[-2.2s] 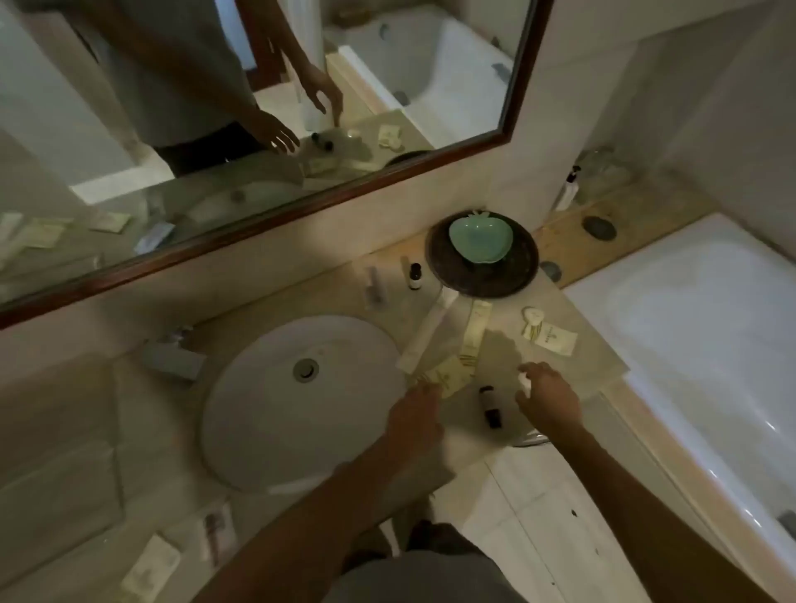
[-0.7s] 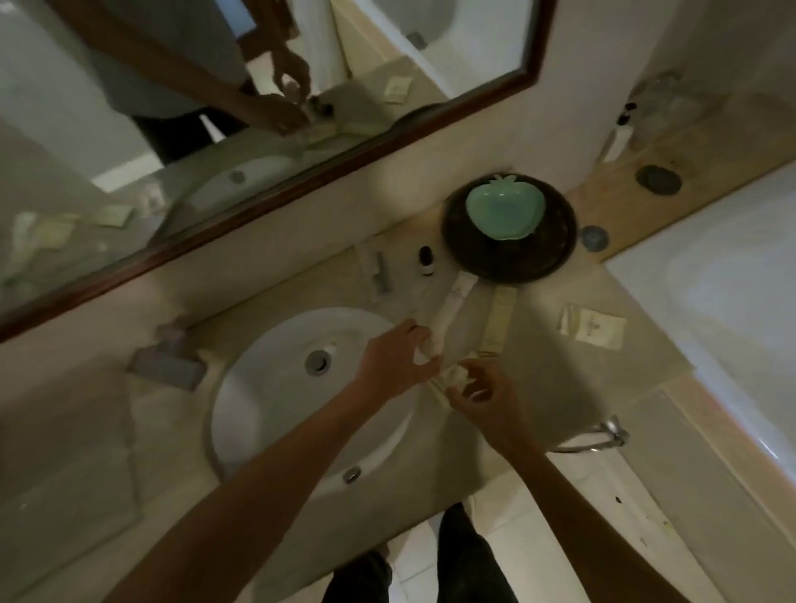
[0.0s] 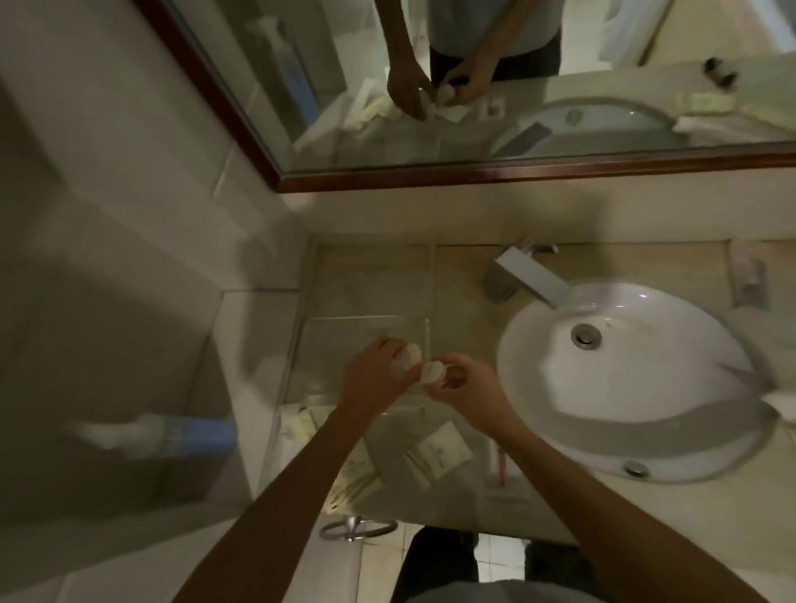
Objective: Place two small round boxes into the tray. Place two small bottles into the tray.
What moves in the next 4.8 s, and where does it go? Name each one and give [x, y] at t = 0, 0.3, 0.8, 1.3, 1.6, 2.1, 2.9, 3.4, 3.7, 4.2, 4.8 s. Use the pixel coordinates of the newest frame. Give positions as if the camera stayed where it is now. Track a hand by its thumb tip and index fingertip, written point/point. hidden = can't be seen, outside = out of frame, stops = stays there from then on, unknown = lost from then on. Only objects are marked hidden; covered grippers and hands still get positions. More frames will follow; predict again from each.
small round white box: [433, 372] [398, 379] [409, 382] stops
small round white box: [409, 356] [380, 352] [406, 347] [414, 356] stops
small dark bottle with white label: outside outside outside outside outside outside outside [677, 326] [440, 344] [397, 330] [395, 329]
small dark bottle with white label: outside outside outside outside outside outside outside [657, 400] [469, 383] [398, 342] [398, 345]
left hand: [424, 365]/[406, 345] [390, 356]/[380, 343] [406, 350]/[405, 341] [414, 357]/[409, 356] [434, 347]/[426, 335] [664, 398]/[664, 375] outside [669, 334]/[666, 316] [434, 353]/[429, 341] [385, 336]/[388, 325] [371, 331]/[374, 324]
right hand: [425, 388]/[428, 367] [398, 391]/[388, 365] [411, 394]/[413, 373] [421, 396]/[417, 372] [451, 386]/[454, 360] [727, 412]/[737, 418] outside [687, 420]/[686, 415] [492, 406]/[496, 399] [408, 346]/[407, 337] [409, 357]/[406, 339]

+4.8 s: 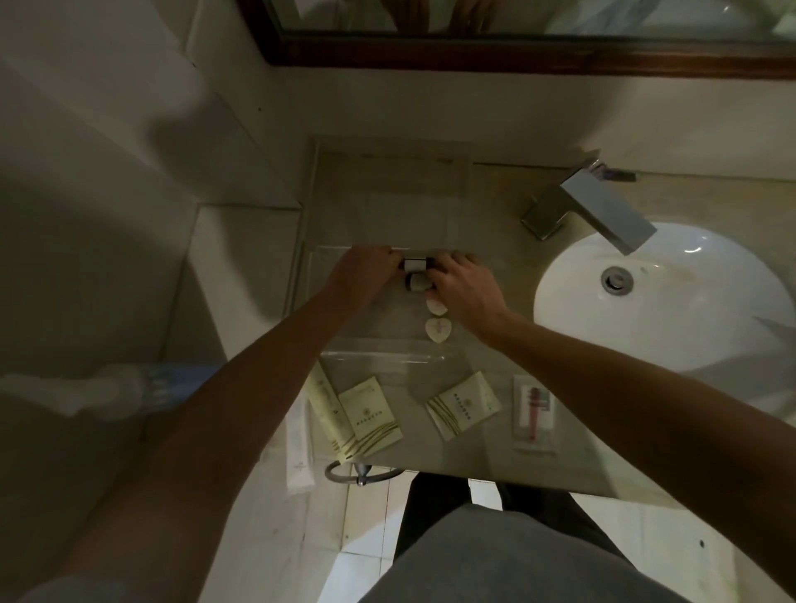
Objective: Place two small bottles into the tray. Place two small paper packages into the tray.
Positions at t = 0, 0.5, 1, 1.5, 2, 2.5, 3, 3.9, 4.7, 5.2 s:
slim yellow paper package: [331, 413] [331, 413] [324, 409] [350, 388] [369, 352] [374, 323] stops
slim yellow paper package: hidden hidden hidden hidden hidden hidden hidden outside [694, 341] [528, 317]
left hand: [391, 265]/[394, 257] [378, 271]/[377, 268] [340, 378]/[322, 405] [357, 410]/[343, 385] [382, 371]/[381, 331] [377, 340]/[385, 305] [433, 326]/[430, 297] outside outside [508, 332]/[507, 295]
right hand: [436, 298]/[433, 277] [419, 293]/[423, 278] [432, 329]/[435, 305] [456, 329]/[462, 314] [461, 317]/[465, 306] [485, 314]/[490, 308] [513, 305]/[520, 301] outside outside [682, 334]/[686, 335]

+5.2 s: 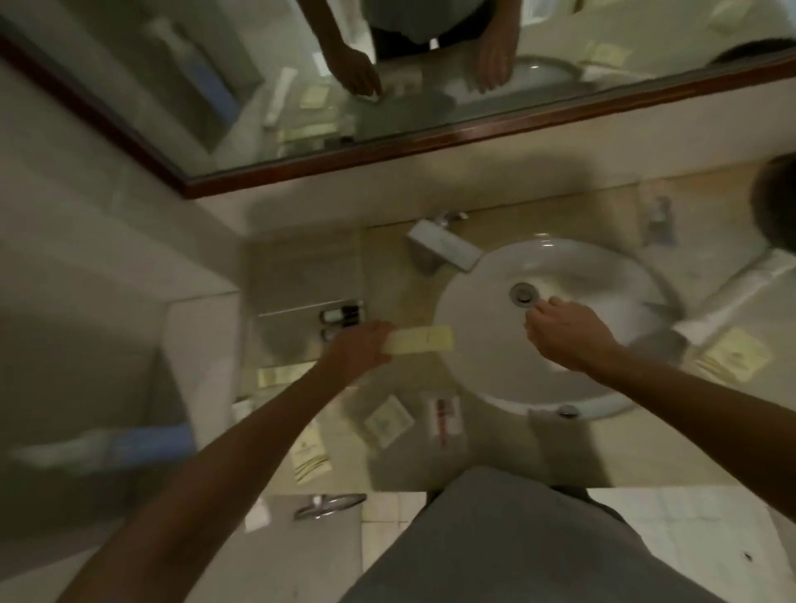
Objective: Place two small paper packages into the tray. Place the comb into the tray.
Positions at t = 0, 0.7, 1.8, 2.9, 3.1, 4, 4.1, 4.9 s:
slim yellow paper package: [408, 339] [298, 350] stops
clear packet with grey item: [658, 215] [658, 215] [658, 215] [645, 230] [646, 227] [492, 321] [451, 330] [281, 335]
left hand: [390, 355]/[388, 325] [289, 365]/[285, 342] [388, 383]/[390, 365] [556, 330]/[557, 308] [578, 312]/[579, 291] [472, 342]/[478, 316] [436, 346]/[440, 319] [280, 356]/[276, 322]
right hand: [531, 328]/[539, 328] [412, 378]/[420, 371] [463, 383]/[456, 359] [655, 230]/[652, 206] [655, 241]/[667, 218] [527, 309]/[522, 295] [510, 315]/[509, 300] [401, 368]/[408, 350]

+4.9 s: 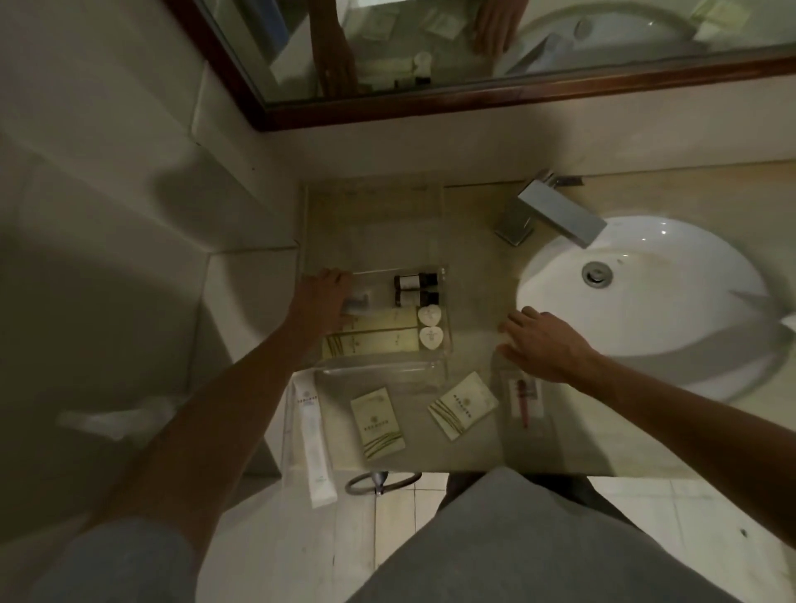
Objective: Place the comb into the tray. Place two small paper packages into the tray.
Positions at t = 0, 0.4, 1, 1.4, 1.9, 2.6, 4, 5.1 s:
clear packet with grey item: [354, 300] [357, 297] [333, 298] stops
clear packet with white pad and red item: [524, 399] [524, 399] [519, 398] [519, 391] [513, 376] [508, 348] [360, 298] [360, 298]
small yellow striped paper package: [377, 423] [377, 423] [377, 423] [377, 423] [377, 423] [377, 423] [377, 416] [351, 335]
left hand: [350, 322]/[345, 285] [355, 309]/[343, 286] [446, 354]/[451, 326] [456, 371]/[462, 342] [490, 384]/[477, 360] [501, 376]/[496, 343] [397, 421]/[344, 399] [342, 342]/[346, 315]
right hand: [497, 345]/[498, 326] [520, 350]/[518, 332] [525, 395]/[505, 376] [545, 421]/[529, 384] [532, 384]/[526, 342] [579, 352]/[574, 333] [472, 376]/[467, 364] [474, 379]/[467, 369]

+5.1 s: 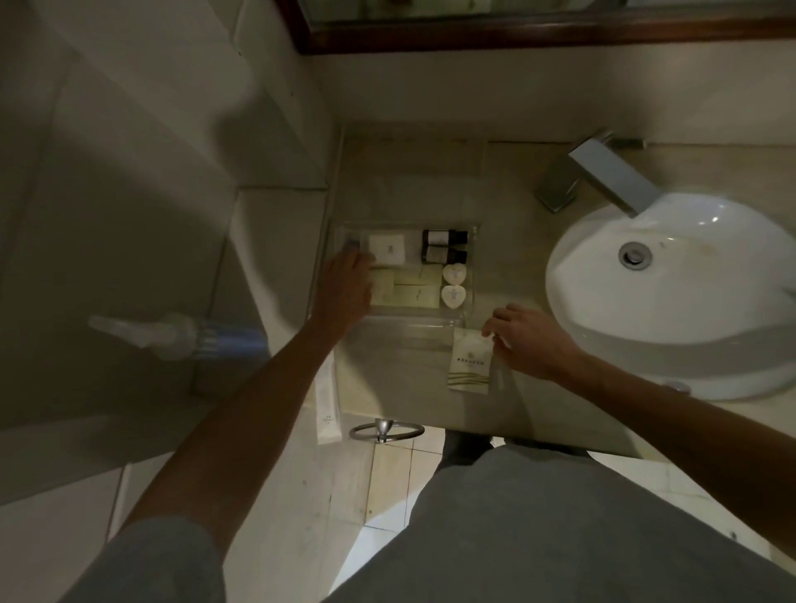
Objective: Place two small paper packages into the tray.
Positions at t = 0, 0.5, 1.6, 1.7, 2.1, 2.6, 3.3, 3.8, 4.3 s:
small yellow striped paper package: [373, 285] [357, 284] stops
small yellow striped paper package: [470, 361] [475, 353] [422, 291] [417, 285] stops
left hand: [363, 290]/[371, 263] [500, 376]/[451, 339] [466, 308]/[464, 275] [539, 317]/[539, 282] [771, 350]/[785, 319] outside outside outside outside
right hand: [493, 342]/[486, 332] [519, 328]/[508, 324] [566, 322]/[556, 310] [609, 323]/[600, 309] outside outside outside outside outside

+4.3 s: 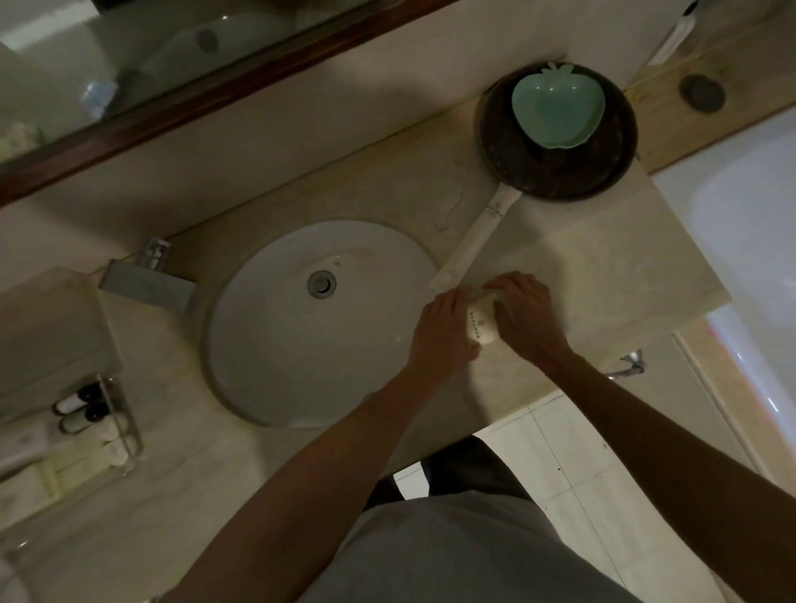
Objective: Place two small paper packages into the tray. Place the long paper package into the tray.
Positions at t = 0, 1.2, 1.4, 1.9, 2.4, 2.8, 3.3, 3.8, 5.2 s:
small yellow striped paper package: [480, 322] [48, 474] [62, 469] [68, 467] [65, 478] [65, 478] [65, 478] [65, 478] hidden
small yellow striped paper package: [481, 320] [50, 473] [65, 467] [69, 466] [65, 478] [65, 478] [65, 478] [65, 478] hidden
long white paper package: outside outside outside outside outside outside [6, 488] [25, 474] [25, 474]
long white paper package: [476, 237] [476, 237] [476, 237] [476, 237] [476, 237] [476, 237] [476, 237] [476, 237] [207, 404]
left hand: [475, 354]/[465, 292] [67, 504]/[39, 456] [89, 489]/[66, 441] [87, 474]/[61, 448] outside outside [37, 489]/[44, 450] [186, 444]/[172, 393] [168, 445]/[169, 417]
right hand: [499, 310]/[489, 290] [191, 442]/[173, 437] [159, 468]/[141, 463] [158, 485]/[141, 479] [124, 511]/[106, 509] [106, 519]/[87, 519] [147, 498]/[130, 496] [324, 349]/[309, 337] [186, 424]/[192, 390]

